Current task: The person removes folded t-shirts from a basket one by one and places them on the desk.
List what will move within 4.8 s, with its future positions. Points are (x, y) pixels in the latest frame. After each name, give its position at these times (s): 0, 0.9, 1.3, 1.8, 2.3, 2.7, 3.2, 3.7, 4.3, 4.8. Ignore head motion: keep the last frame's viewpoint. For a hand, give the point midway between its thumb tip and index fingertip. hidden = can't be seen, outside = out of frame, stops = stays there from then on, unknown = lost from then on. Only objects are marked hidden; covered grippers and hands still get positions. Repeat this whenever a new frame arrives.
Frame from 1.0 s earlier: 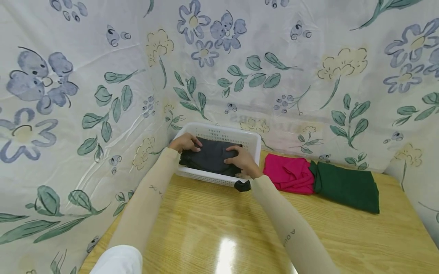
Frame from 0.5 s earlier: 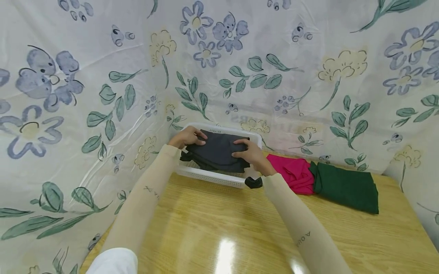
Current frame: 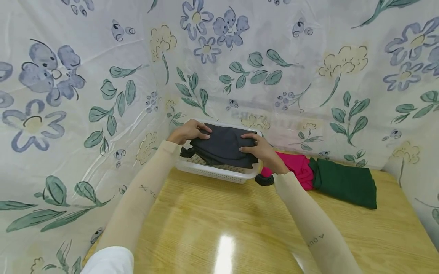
folded dark gray t-shirt: (224, 145) (244, 146) (254, 151) (270, 160) (285, 170) (298, 180) (311, 193) (316, 204) (315, 212) (314, 212)
left hand: (200, 134) (217, 134) (226, 139) (238, 148) (252, 159) (263, 169) (275, 183) (280, 192) (279, 201) (278, 200)
right hand: (229, 143) (250, 145) (261, 149) (276, 158) (292, 167) (305, 178) (318, 192) (324, 202) (323, 210) (323, 209)

